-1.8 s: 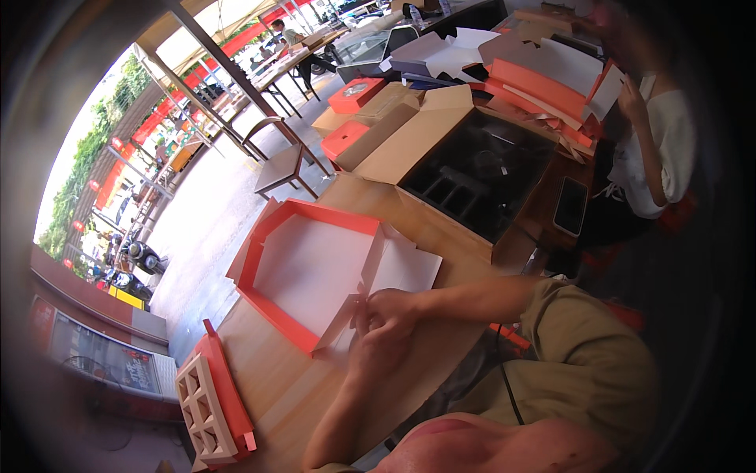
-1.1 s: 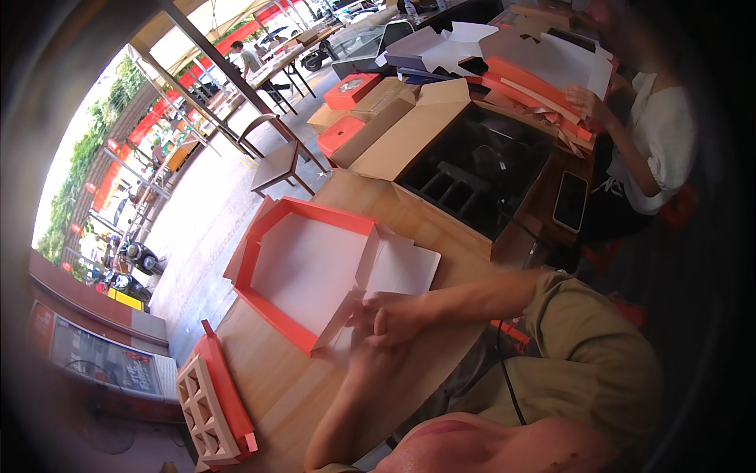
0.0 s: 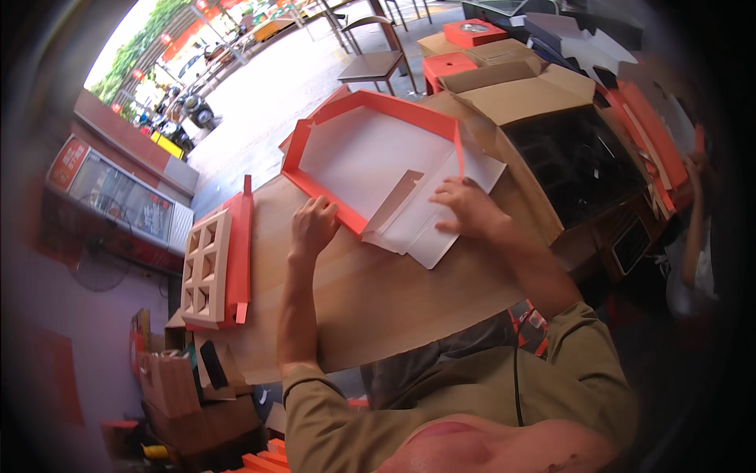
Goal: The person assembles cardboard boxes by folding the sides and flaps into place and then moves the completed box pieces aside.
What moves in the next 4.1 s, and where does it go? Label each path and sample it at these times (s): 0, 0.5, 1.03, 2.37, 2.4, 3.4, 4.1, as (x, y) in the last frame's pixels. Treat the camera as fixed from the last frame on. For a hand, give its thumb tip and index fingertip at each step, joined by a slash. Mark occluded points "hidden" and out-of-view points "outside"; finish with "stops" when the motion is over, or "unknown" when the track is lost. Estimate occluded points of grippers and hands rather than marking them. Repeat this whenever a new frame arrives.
red and white cardboard box blank: (384, 171) (379, 182) (354, 176) (348, 176) (348, 179) (354, 228) (354, 221)
left hand: (335, 216)/(331, 214) (325, 225)/(334, 206) (323, 226)/(326, 205) (326, 229)/(327, 230) (330, 232)/(329, 233) (407, 308)/(404, 287) (386, 295)/(378, 277)
right hand: (440, 226)/(433, 204) (434, 266)/(418, 237) (449, 203)/(441, 187) (484, 147)/(476, 168) (486, 145)/(479, 168) (466, 151)/(474, 166) (463, 166)/(464, 157)

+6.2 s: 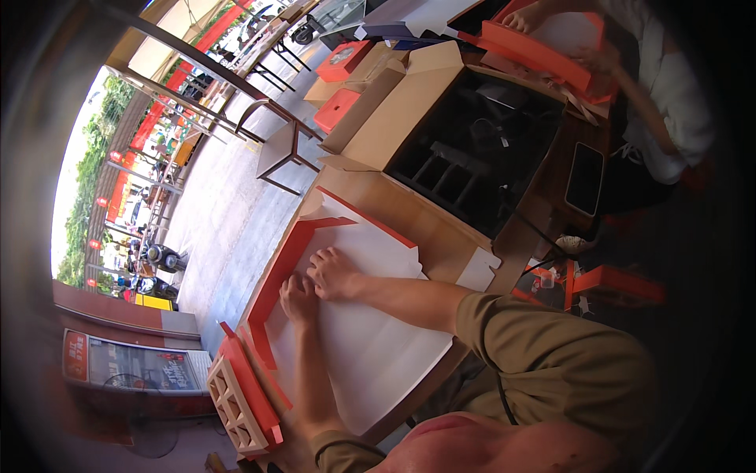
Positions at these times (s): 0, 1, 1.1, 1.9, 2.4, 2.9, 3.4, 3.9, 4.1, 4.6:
red and white cardboard box blank: (360, 317) (356, 311) (356, 311) (353, 310) (358, 302) (354, 301) (349, 314) (353, 318) stops
left hand: (306, 279)/(299, 274) (277, 303)/(277, 308) (277, 303)/(278, 308) (276, 303)/(278, 307) (293, 298)/(291, 299) (311, 290)/(308, 287) (319, 285)/(301, 280) (286, 290)/(294, 296) (286, 288)/(287, 292) (266, 317)/(250, 320)
right hand: (317, 285)/(318, 275) (316, 277)/(314, 265) (315, 275)/(314, 263) (315, 240)/(319, 221) (313, 242)/(314, 225) (312, 235)/(310, 218) (315, 244)/(311, 228) (318, 249)/(305, 235) (321, 258)/(311, 254) (319, 253)/(304, 233)

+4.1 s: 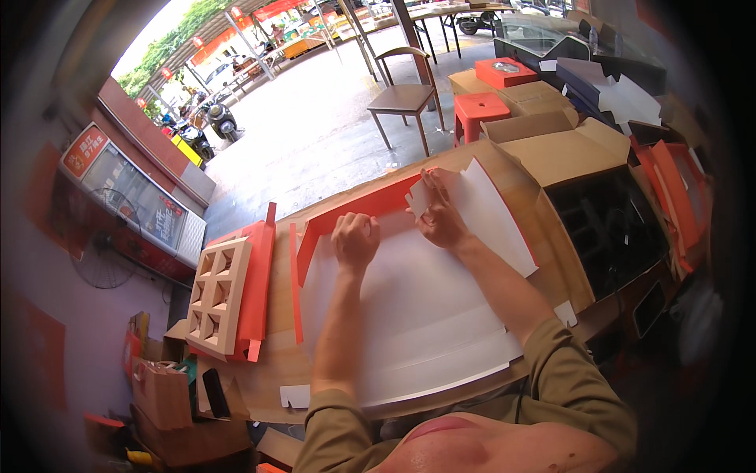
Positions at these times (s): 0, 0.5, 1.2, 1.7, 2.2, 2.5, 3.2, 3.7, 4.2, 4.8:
red and white cardboard box blank: (408, 286) (404, 288) (402, 289) (408, 275) (403, 272) (402, 273) (400, 271) (401, 273) (403, 274) (404, 283)
left hand: (372, 218)/(368, 222) (323, 231)/(302, 222) (321, 238)/(301, 228) (313, 217)/(308, 217) (276, 206)/(287, 208) (287, 209)/(294, 210) (285, 213)/(292, 209) (290, 213)/(291, 202) (296, 205)/(295, 207) (289, 210)/(298, 218)
right hand: (422, 215)/(414, 205) (422, 210)/(422, 183) (424, 208)/(426, 191) (423, 206)/(426, 188) (426, 199)/(430, 178) (427, 199)/(434, 176) (426, 202)/(433, 177) (431, 196)/(433, 178) stops

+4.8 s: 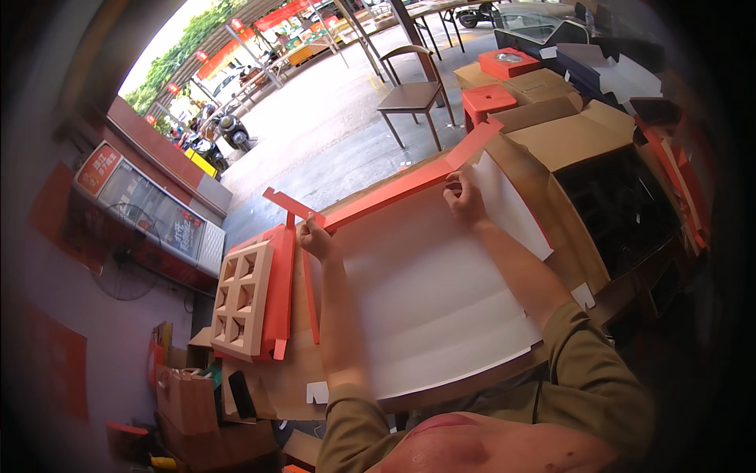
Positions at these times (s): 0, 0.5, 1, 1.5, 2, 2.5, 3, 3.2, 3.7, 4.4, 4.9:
left hand: (307, 213)/(316, 221) (322, 218)/(329, 217) (326, 218)/(333, 220) (310, 219)/(336, 230) (327, 221)/(334, 228) (310, 225)/(325, 233) (321, 221)/(323, 230) (323, 220)/(325, 227) (321, 222)/(324, 225) stops

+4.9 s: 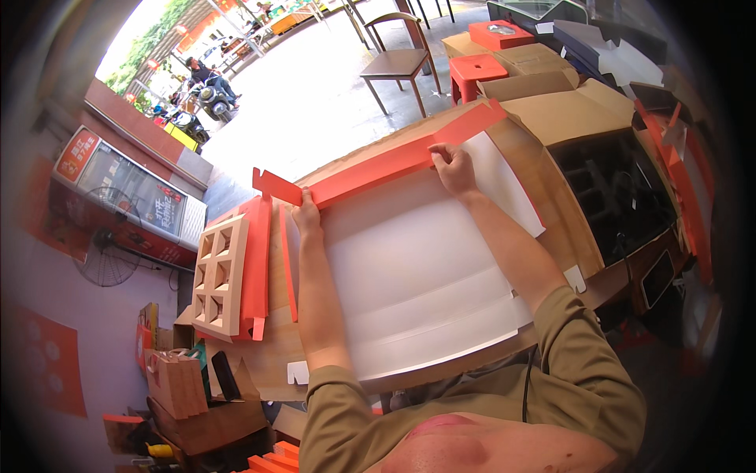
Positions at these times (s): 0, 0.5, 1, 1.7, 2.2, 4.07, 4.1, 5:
left hand: (304, 186)/(299, 191) (303, 186)/(310, 190) (311, 189)/(318, 196) (318, 197)/(317, 195) (323, 189)/(318, 187) (299, 189)/(305, 191) stops

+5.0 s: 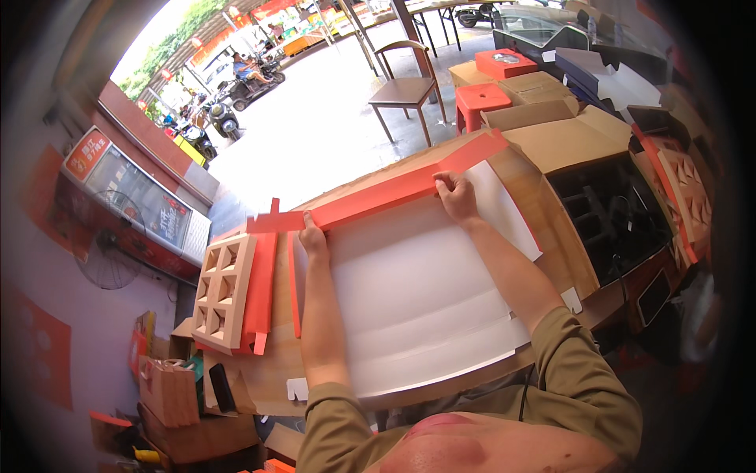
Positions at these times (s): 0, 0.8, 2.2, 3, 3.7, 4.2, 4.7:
red and white cardboard box blank: (410, 280) (401, 251) (423, 319) (439, 323) (428, 331) (435, 340) (418, 342)
left hand: (304, 211)/(317, 213) (260, 169)/(264, 171) (263, 380)/(284, 365) (286, 380)/(269, 364) (306, 360)/(311, 344) (306, 382)/(314, 353) (265, 397)/(287, 378)
right hand: (439, 179)/(434, 178) (401, 254)/(392, 227) (529, 326)/(541, 281) (545, 327)/(560, 285) (560, 333)/(568, 293) (564, 336)/(570, 293) (572, 333)/(579, 291)

